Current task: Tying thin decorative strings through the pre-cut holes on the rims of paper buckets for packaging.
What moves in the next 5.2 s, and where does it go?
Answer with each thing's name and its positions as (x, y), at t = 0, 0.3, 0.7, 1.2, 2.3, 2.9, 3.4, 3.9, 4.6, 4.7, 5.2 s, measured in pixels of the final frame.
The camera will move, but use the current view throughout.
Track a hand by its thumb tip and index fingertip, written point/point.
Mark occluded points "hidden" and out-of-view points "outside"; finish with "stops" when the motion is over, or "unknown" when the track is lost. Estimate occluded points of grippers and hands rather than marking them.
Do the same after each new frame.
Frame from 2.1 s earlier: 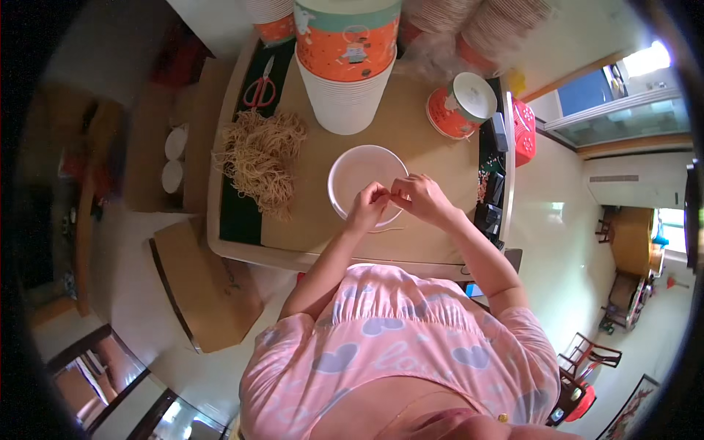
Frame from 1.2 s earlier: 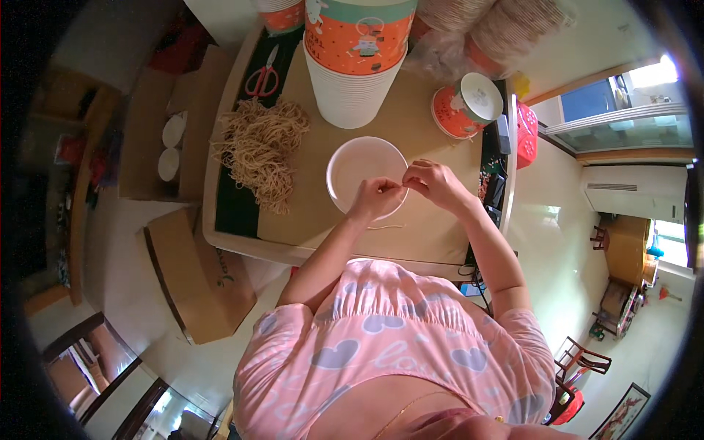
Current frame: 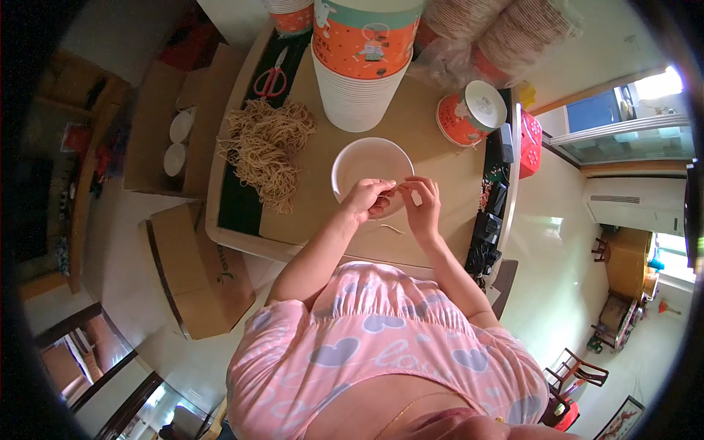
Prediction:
orange paper bucket: (372, 178) (371, 179) (369, 179) (371, 180) (369, 191) (368, 195) (366, 194) (363, 192) (410, 172) stops
thin beige string: (398, 185) (399, 186) (398, 185) (398, 185) (392, 191) (393, 193) (414, 219) (418, 216) (365, 164) (370, 163) (390, 171)
left hand: (391, 182)/(393, 187) (394, 184)/(397, 189) (392, 186)/(396, 187) (394, 188)/(397, 189) (387, 196)/(388, 197) (389, 193)/(392, 191) (415, 237)/(412, 241) (424, 239)/(423, 244) (358, 180)/(366, 180) (362, 183)/(371, 183) (385, 212)/(392, 211)
right hand: (403, 189)/(405, 185) (406, 194)/(406, 188) (405, 191)/(403, 182) (404, 188)/(404, 185) (398, 193)/(396, 192) (399, 198)/(399, 195) (409, 204)/(411, 202) (405, 200)/(411, 195) (398, 168)/(390, 153) (380, 230)/(372, 217) (478, 304)/(464, 311)

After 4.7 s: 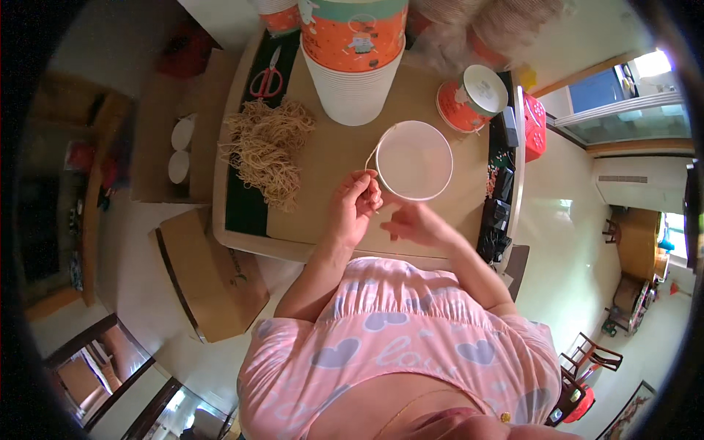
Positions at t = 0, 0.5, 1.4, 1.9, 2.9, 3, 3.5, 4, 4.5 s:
orange paper bucket: (414, 161) (414, 161) (414, 161) (414, 161) (389, 147) (392, 150) (378, 150) (382, 153) (382, 155)
thin beige string: (371, 155) (392, 162) (394, 163) (397, 166) (362, 140) (360, 140) (358, 144) (361, 147) (364, 147)
thin beige string: hidden hidden hidden (418, 210) (429, 190) (419, 186) (396, 176) (402, 178) (406, 181)
left hand: (364, 176)/(373, 176) (389, 204)/(397, 202) (387, 207)/(395, 205) (398, 208)/(405, 204) (400, 168)/(399, 164) (395, 163)/(393, 164) (397, 178)/(398, 171) (400, 181)/(403, 173) (404, 183)/(408, 173)
right hand: (385, 222)/(377, 210) (487, 295)/(473, 302) (475, 392)/(467, 384) (418, 217)/(410, 219) (466, 204)/(458, 204) (440, 188)/(434, 190) (402, 181)/(400, 180) (415, 183)/(414, 178) (414, 181)/(411, 180)

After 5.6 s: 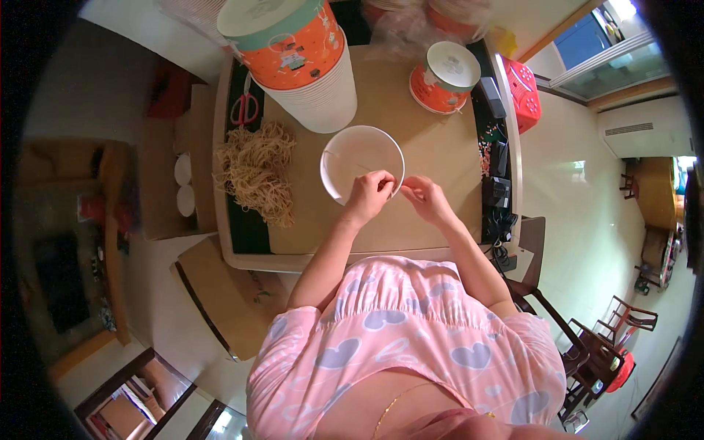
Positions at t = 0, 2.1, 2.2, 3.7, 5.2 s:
orange paper bucket: (362, 166) (362, 163) (363, 164) (376, 157) (370, 163)
thin beige string: (344, 159) (336, 157) (336, 154) (353, 142) (340, 153)
thin beige string: (398, 188) (396, 167) (398, 166) (404, 172) (397, 172)
left hand: (392, 183)/(393, 182) (376, 173)/(380, 166) (387, 176)/(389, 171) (403, 176)/(401, 174) (393, 172)/(395, 172)
right hand: (402, 192)/(401, 190) (405, 163)/(404, 159) (405, 164)/(404, 161) (410, 171)/(411, 167) (403, 176)/(403, 171)

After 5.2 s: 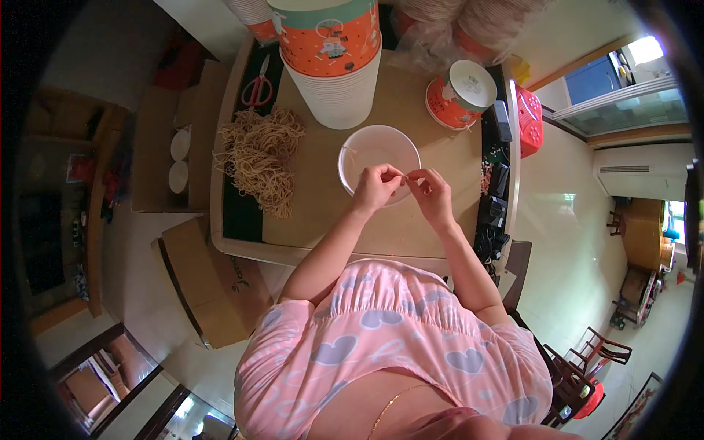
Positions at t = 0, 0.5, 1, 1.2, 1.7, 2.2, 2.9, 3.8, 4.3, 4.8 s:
orange paper bucket: (380, 165) (378, 167) (377, 174) (378, 183) (375, 182) (375, 182) (373, 202) (383, 199) stops
thin beige string: (351, 151) (350, 153) (347, 168) (345, 174) (343, 173) (342, 179) hidden hidden (336, 200) (340, 202)
thin beige string: (404, 178) (397, 179) (397, 179) (398, 181) (397, 184) (405, 189) (405, 186) (384, 182) (415, 176) hidden
left hand: (400, 178)/(402, 177) (392, 179)/(394, 179) (392, 179)/(394, 179) (393, 181)/(395, 182) (391, 187)/(394, 187) (396, 192)/(397, 195) (396, 190)/(395, 195) (363, 193)/(364, 192) (334, 181)/(336, 180) (342, 184)/(349, 185)
right hand: (410, 183)/(411, 178) (405, 184)/(406, 179) (405, 183)/(406, 180) (406, 183)/(406, 179) (404, 184)/(403, 181) (413, 192)/(412, 185) (405, 191)/(407, 181) (410, 183)/(412, 178) (415, 162)/(413, 162) (398, 174)/(398, 177)

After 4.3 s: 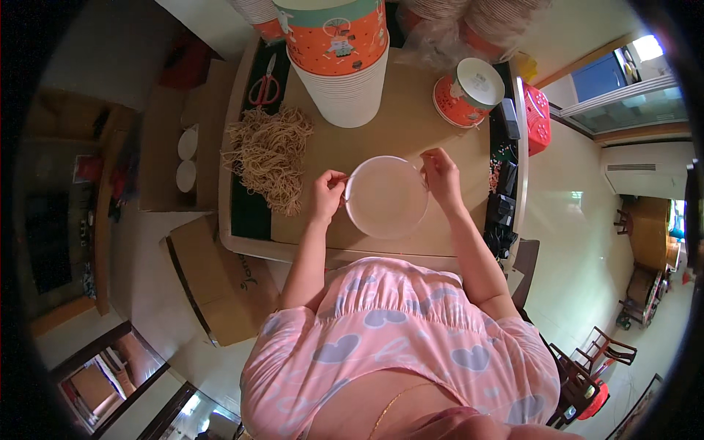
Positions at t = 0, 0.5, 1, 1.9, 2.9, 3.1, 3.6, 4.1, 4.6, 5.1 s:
orange paper bucket: (386, 197) (389, 201) (396, 229) (502, 59) (458, 91) stops
orange paper bucket: (334, 31) (334, 31) (334, 31) (334, 31) (334, 31) (338, 17) outside outside outside outside
short stack of orange paper buckets: hidden hidden hidden hidden hidden hidden (360, 56) (412, 45) (339, 27) (342, 45)
left hand: (343, 179)/(345, 178) (351, 182)/(358, 183) (363, 195)/(368, 206) (362, 186)/(363, 177) (292, 89)/(287, 81) (291, 59)/(290, 47) (270, 30)/(270, 16) (206, 25)/outside (292, 5)/outside (300, 11)/outside
right hand: (424, 160)/(422, 160) (407, 172)/(407, 175) (417, 194)/(408, 197) (528, 79)/(540, 66) (435, 96)/(433, 64) (392, 87)/(396, 47) (384, 47)/outside unknown

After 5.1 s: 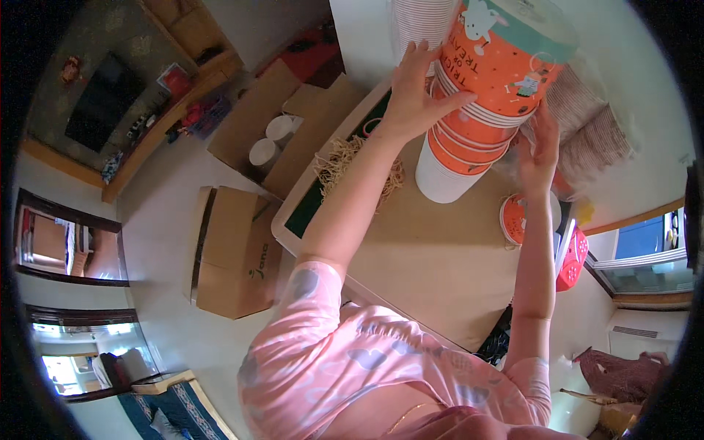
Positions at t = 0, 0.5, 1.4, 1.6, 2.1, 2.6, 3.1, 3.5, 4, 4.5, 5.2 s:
orange paper bucket: (506, 55) (530, 57) (416, 283) (407, 276) stops
orange paper bucket: hidden hidden (423, 291) (431, 296) (502, 303) (481, 305) (495, 233) (479, 234) stops
orange paper bucket: hidden hidden hidden (424, 290) (484, 295) (458, 285) (468, 300) stops
orange paper bucket: hidden hidden hidden hidden (409, 275) (404, 281) (396, 286) (405, 289) (470, 214) (480, 120) (474, 125)
left hand: (470, 103)/(436, 47) (481, 104)/(441, 39) (399, 256)/(407, 251) (399, 254)/(403, 247) (391, 248)/(388, 245) (391, 249)/(390, 247) (387, 252)/(387, 249) (388, 255)/(388, 249) (416, 197)/(413, 188) (432, 131)/(437, 96) (345, 203)/(342, 203)
right hand: (526, 136)/(542, 101) (550, 126)/(586, 112) (455, 269)/(455, 262) (469, 272)/(469, 265) (531, 279)/(533, 280) (516, 283)/(514, 273) (532, 239)/(534, 230) (508, 239)/(513, 229) (545, 237)/(523, 210) (520, 147)/(552, 111) (546, 376)/(533, 381)

